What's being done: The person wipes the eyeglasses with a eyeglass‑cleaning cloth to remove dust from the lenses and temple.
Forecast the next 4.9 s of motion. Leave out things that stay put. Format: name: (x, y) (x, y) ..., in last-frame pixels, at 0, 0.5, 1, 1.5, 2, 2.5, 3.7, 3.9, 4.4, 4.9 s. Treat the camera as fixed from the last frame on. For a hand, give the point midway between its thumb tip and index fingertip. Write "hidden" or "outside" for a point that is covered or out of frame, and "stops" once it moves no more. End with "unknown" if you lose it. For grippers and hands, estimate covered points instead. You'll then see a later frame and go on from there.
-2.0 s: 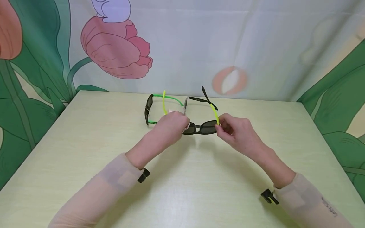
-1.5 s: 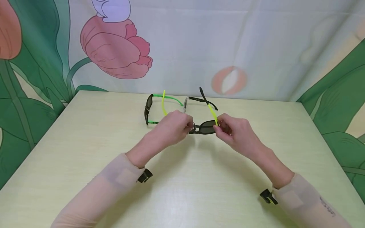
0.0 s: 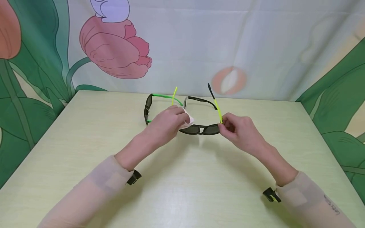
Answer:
black sunglasses with neon yellow temples: (201, 129) (203, 130) (207, 136) (215, 138) (219, 130) (218, 127) (218, 132) (218, 133) (219, 136) (222, 136)
pale pink cleaning cloth: (188, 120) (186, 122) (185, 139) (193, 147) (198, 145) (196, 144) (193, 154) (196, 151) (192, 152) (182, 149)
left hand: (181, 123) (176, 126) (178, 135) (180, 140) (189, 140) (191, 140) (192, 147) (193, 147) (186, 146) (176, 140)
right hand: (213, 126) (216, 125) (219, 123) (221, 118) (219, 110) (211, 128) (210, 137) (210, 137) (213, 140) (218, 137)

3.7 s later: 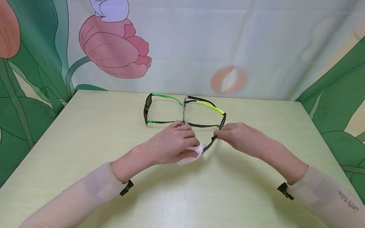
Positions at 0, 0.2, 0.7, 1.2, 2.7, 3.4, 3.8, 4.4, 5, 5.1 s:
black sunglasses with neon yellow temples: (217, 132) (217, 133) (218, 135) (221, 136) (220, 135) (224, 137) (228, 136) (226, 140) (216, 147) (214, 149)
pale pink cleaning cloth: (193, 154) (196, 151) (192, 151) (181, 149) (198, 156) (186, 152) (176, 145) (172, 122) (185, 119) (188, 121)
left hand: (191, 147) (193, 147) (186, 145) (176, 140) (193, 149) (180, 145) (168, 139) (164, 119) (176, 118) (179, 120)
right hand: (210, 136) (210, 136) (213, 139) (217, 137) (212, 137) (217, 138) (220, 137) (219, 140) (210, 147) (209, 148)

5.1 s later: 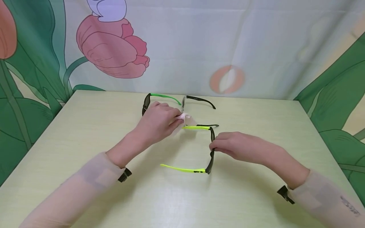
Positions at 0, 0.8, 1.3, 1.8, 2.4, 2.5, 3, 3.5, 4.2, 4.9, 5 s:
black sunglasses with neon yellow temples: (212, 149) (205, 152) (204, 153) (206, 151) (212, 143) (212, 143) (218, 141) (217, 145) (205, 151) stops
pale pink cleaning cloth: (186, 120) (194, 127) (195, 130) (193, 129) (181, 125) (180, 125) (167, 124) (172, 117) (190, 126) (192, 131) (192, 131)
left hand: (177, 120) (191, 126) (190, 128) (187, 126) (176, 120) (174, 120) (163, 119) (168, 116) (187, 126) stops
right hand: (207, 148) (205, 146) (204, 147) (205, 145) (210, 140) (211, 139) (215, 140) (213, 143) (203, 148) stops

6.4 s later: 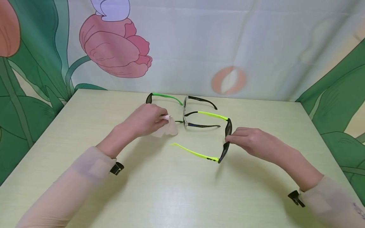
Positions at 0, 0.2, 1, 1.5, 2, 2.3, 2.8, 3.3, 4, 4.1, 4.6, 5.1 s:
black sunglasses with neon yellow temples: (228, 139) (234, 135) (248, 120) (246, 119) (245, 117) stops
pale pink cleaning cloth: (167, 127) (165, 126) (165, 131) (170, 137) (171, 139) (170, 138) (170, 138) (172, 140) (173, 141) (173, 141) (174, 140) (176, 130)
left hand: (164, 122) (162, 121) (162, 126) (166, 132) (168, 133) (167, 132) (169, 133) (170, 133) (171, 135) (171, 135) (171, 134) (174, 126)
right hand: (223, 139) (228, 135) (239, 122) (236, 121) (235, 117) (230, 117) (207, 126) (196, 128) (195, 131) (195, 131) (197, 126) (202, 122)

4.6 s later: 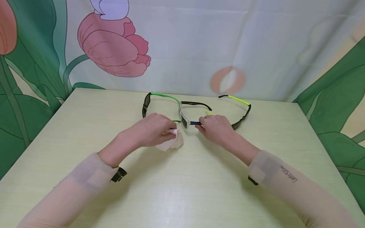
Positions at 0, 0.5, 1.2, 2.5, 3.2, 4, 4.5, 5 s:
clear-framed sunglasses with blue lenses: (181, 113) (183, 115) (192, 110) (189, 111) (190, 114) (188, 115) (191, 116) (190, 117)
pale pink cleaning cloth: (172, 140) (174, 130) (182, 120) (197, 124) (188, 119) (199, 124) (192, 119) (192, 119)
left hand: (170, 134) (172, 126) (176, 115) (196, 122) (187, 115) (197, 121) (189, 117) (189, 118)
right hand: (195, 125) (201, 122) (212, 119) (207, 121) (211, 121) (208, 124) stops

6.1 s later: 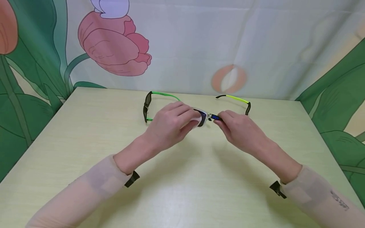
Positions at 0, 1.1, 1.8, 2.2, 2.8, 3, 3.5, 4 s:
pale pink cleaning cloth: (197, 118) (182, 114) (180, 113) (186, 116) (179, 115) (177, 114) (181, 115) (183, 113)
left hand: (193, 118) (181, 112) (179, 112) (185, 115) (179, 113) (177, 112) (180, 114) (183, 113)

